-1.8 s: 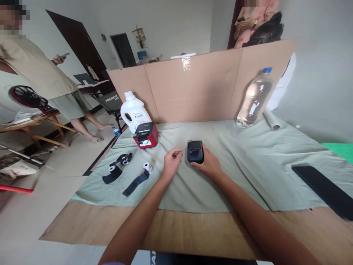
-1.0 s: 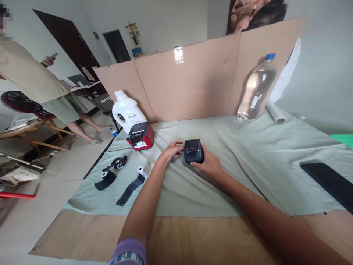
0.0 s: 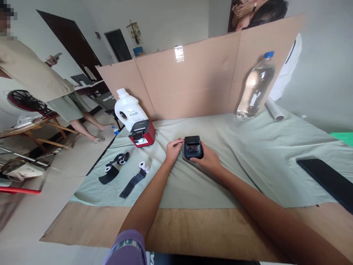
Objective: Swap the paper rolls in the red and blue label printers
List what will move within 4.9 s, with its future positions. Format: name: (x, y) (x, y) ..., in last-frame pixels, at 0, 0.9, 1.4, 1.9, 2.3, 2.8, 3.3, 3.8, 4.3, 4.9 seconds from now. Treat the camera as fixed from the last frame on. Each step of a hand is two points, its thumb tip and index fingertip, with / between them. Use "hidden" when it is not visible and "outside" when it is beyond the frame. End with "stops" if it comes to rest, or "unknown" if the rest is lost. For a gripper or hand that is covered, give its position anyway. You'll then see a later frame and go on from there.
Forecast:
thin roll of black paper: hidden hidden (183, 135) (124, 168) (125, 172) stops
white roll with black paper tail: (141, 172) (141, 172) (141, 172) (141, 172) (141, 172) (146, 166) (189, 145) (185, 148) (190, 141) (180, 144)
left hand: (181, 143)/(185, 141) (190, 144)/(191, 142) (178, 136)/(179, 131) (128, 164)/(127, 160) (128, 162)/(124, 150) (151, 165)/(149, 158) (188, 144)/(184, 135) (185, 147)/(180, 138) (187, 149)/(184, 145) (185, 150)/(173, 139)
right hand: (191, 159)/(197, 143) (191, 158)/(196, 143) (191, 158)/(196, 144) (191, 158)/(196, 145) (191, 157)/(196, 143) (191, 154)/(200, 135) (198, 145)/(192, 143) (189, 146)/(185, 145) (195, 139)/(190, 137) (183, 145)/(179, 142)

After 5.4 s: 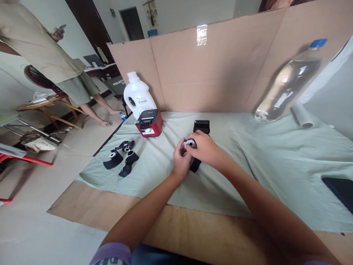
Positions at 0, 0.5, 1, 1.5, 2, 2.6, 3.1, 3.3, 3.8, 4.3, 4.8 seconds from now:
dark blue label printer: (201, 131) (201, 131) (201, 131) (201, 131) (201, 143) (203, 146) (202, 146) (202, 147) (202, 146) (201, 145) (248, 132)
white roll with black paper tail: (191, 145) (201, 136) (201, 143) (202, 143) (201, 144) hidden hidden hidden hidden hidden hidden
left hand: (192, 146)/(186, 138) (199, 153)/(193, 140) (203, 156)/(203, 152) (204, 155)/(203, 153) (204, 153)/(204, 154) (203, 133)/(203, 134) (195, 124)/(191, 120) (195, 136)/(193, 132) (199, 138)/(196, 133) (196, 141)/(195, 134) (196, 142)/(196, 136)
right hand: (190, 143)/(187, 142) (200, 135)/(194, 130) (204, 138)/(199, 132) (204, 139)/(203, 136) (206, 133)/(204, 129) (207, 139)/(204, 132) (206, 140)/(203, 134) (206, 140)/(204, 134) (206, 141)/(203, 134) (193, 153)/(206, 138) (241, 141)/(251, 132)

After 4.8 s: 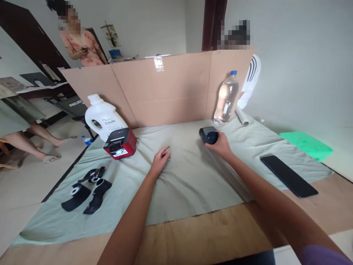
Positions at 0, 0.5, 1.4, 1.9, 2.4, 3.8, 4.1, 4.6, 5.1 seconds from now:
dark blue label printer: (208, 135) (226, 129) stops
red and black label printer: (121, 144) (121, 144) (120, 143) (157, 134) (179, 155) (178, 154) (176, 156) (172, 158) (170, 154)
black paper roll with white core: hidden hidden hidden hidden hidden (179, 154) (180, 151) (177, 146) (136, 155)
left hand: (171, 153)/(170, 147) (173, 154)/(173, 149) (104, 147)/(107, 144) unknown
right hand: (206, 144)/(211, 135) (222, 135)/(233, 128) unknown

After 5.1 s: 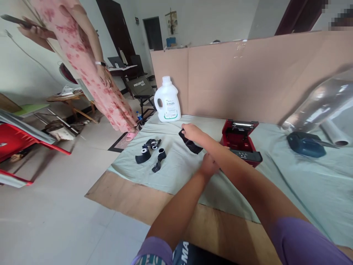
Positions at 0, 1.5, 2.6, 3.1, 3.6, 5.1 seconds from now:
red and black label printer: (240, 146) (240, 146) (249, 153) (247, 152) stops
thin roll of black paper: (161, 157) (206, 137) hidden hidden hidden hidden
left hand: (225, 154)/(228, 150) (219, 151)/(222, 149) (239, 165)/(243, 155) (240, 165)/(243, 156) (240, 164)/(242, 155) (231, 144)/(224, 131)
right hand: (183, 132)/(182, 130) (215, 132)/(207, 127) (247, 134)/(250, 142) (257, 141)/(255, 135) (254, 148)/(250, 137) (257, 147)/(249, 137)

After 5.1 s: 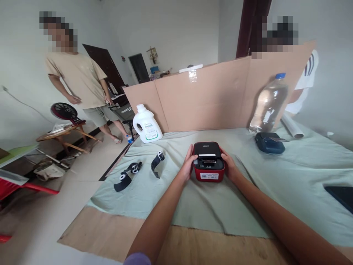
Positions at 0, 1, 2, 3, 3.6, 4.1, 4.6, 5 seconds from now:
black paper roll with white core: (158, 160) (158, 160) (158, 160) (158, 160) (158, 160) (158, 160) (159, 153) (160, 156)
left hand: (197, 156)/(193, 144) (197, 157)/(194, 144) (197, 158)/(193, 145) (197, 159)/(199, 151) (196, 155)/(199, 150) (197, 159)/(197, 146) (163, 154)/(162, 149) (161, 158)/(161, 154)

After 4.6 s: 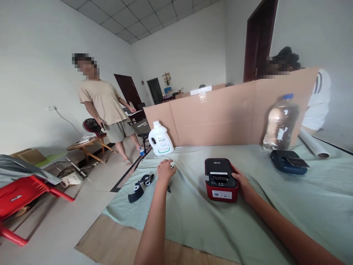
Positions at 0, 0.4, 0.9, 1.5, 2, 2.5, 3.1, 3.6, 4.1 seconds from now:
black paper roll with white core: (172, 166) (172, 169) (165, 179) (159, 196) (159, 197) (158, 193) (159, 193) (159, 194) (156, 197)
left hand: (175, 168)/(174, 162) (173, 172)/(172, 167) (165, 177)/(165, 175) (159, 191)/(158, 192) (159, 189)/(158, 192) (159, 188)/(159, 184) (159, 189)/(159, 187) (159, 189)/(159, 187) (204, 176)/(207, 171)

